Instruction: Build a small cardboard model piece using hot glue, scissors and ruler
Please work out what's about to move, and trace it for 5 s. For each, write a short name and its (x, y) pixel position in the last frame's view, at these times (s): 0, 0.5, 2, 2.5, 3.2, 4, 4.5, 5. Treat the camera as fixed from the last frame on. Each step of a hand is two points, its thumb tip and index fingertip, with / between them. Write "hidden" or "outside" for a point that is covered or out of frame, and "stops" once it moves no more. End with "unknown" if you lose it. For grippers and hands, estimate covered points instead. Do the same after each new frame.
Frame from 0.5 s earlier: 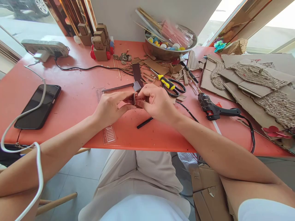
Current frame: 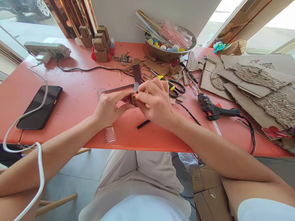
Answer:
small folded cardboard model piece: (131, 98) (132, 99) (133, 100) (133, 100) (133, 99) (131, 99) (129, 94) (124, 87)
yellow and black screwdriver: (167, 82) (167, 82) (167, 82) (167, 82) (167, 82) (167, 82) (162, 79) (155, 86)
left hand: (132, 103)/(134, 97) (132, 104)/(135, 101) (127, 102)/(131, 93) (128, 101)/(131, 94) (128, 101)/(130, 95) (126, 102)/(128, 90) (124, 98)/(124, 87) (120, 91)/(115, 80)
right hand: (133, 96)/(130, 103) (132, 98)/(132, 105) (141, 98)/(140, 102) (142, 100)/(137, 101) (134, 102)/(133, 98) (134, 100)/(130, 91) (165, 82)/(160, 82) (154, 84)/(153, 79)

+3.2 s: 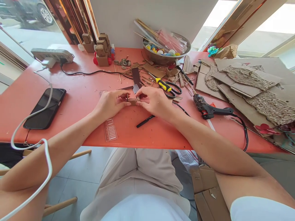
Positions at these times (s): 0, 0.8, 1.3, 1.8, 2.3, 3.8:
small folded cardboard model piece: (132, 101) (131, 100) (129, 95) (124, 89) stops
black scissors: (171, 89) (171, 89) (169, 89) (167, 88) (165, 88) (145, 105)
yellow and black screwdriver: (163, 84) (163, 84) (159, 82) (153, 87) (148, 93) (148, 93)
left hand: (128, 102)/(130, 97) (126, 103)/(128, 92) (125, 100)/(124, 89) (121, 93)/(116, 83) (122, 95)/(118, 84) (122, 94)/(119, 81)
right hand: (134, 103)/(132, 100) (133, 101)/(130, 93) (163, 84)/(158, 85) (152, 86)/(151, 81) (161, 90)/(166, 92) (118, 103)/(140, 110)

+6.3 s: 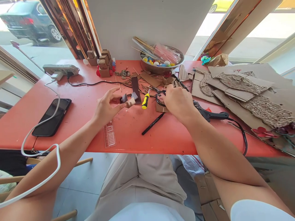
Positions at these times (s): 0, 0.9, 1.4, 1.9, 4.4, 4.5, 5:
small folded cardboard model piece: (129, 101) (127, 100) (126, 100) (126, 98) (124, 95) (124, 95) (128, 99)
black hot glue gun: (206, 114) (202, 113) (204, 113) (240, 61) (157, 104) (157, 105) (149, 111)
left hand: (126, 105)/(120, 88) (130, 105)/(126, 97) (129, 104)/(127, 96) (128, 104)/(126, 96) (126, 100)/(126, 95) (126, 99)/(125, 94) (130, 105)/(123, 97)
right hand: (163, 95)/(163, 94) (207, 112)/(204, 106) (218, 117)/(198, 112) (194, 75)/(198, 83) (145, 111)/(150, 116) (144, 112)/(150, 116) (140, 118)/(148, 118)

